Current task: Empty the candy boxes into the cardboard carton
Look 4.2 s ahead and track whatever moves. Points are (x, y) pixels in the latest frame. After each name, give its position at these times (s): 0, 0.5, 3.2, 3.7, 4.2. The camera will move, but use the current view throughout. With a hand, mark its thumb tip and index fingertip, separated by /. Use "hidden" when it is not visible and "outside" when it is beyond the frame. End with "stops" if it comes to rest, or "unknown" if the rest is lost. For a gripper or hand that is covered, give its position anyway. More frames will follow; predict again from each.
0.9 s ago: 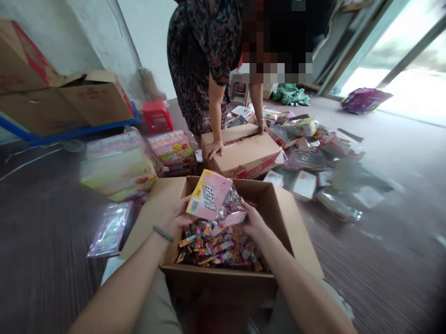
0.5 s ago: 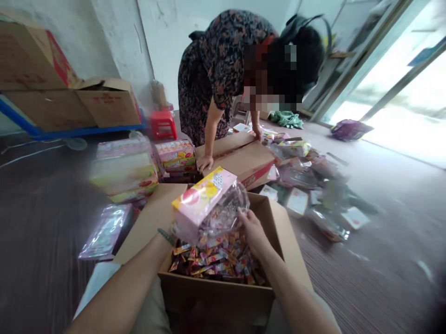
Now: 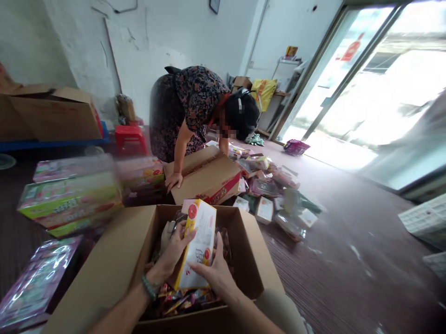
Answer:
pink, yellow and white candy box: (195, 244) (199, 259) (258, 210) (258, 210) hidden
open cardboard carton of loose candies: (192, 269) (192, 269) (201, 198) (200, 203) (186, 200)
purple candy box: (40, 280) (40, 280) (40, 280) (40, 280) (56, 274)
left hand: (197, 230)/(191, 223) (196, 235)/(199, 225) (193, 226)/(193, 224) (201, 231)/(193, 213) (47, 258)/outside
right hand: (191, 263)/(218, 233) (206, 267)/(205, 251) unknown

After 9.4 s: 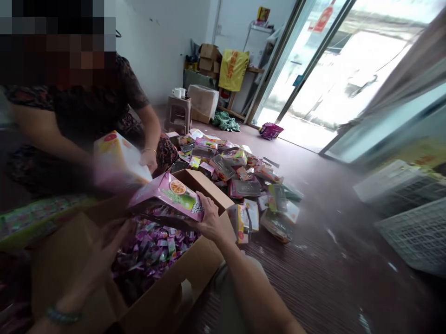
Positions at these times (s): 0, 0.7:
purple candy box: (167, 200) (181, 221)
left hand: (132, 222)/(130, 219) (135, 227)/(110, 212)
right hand: (188, 222)/(196, 192) (200, 217)/(193, 220)

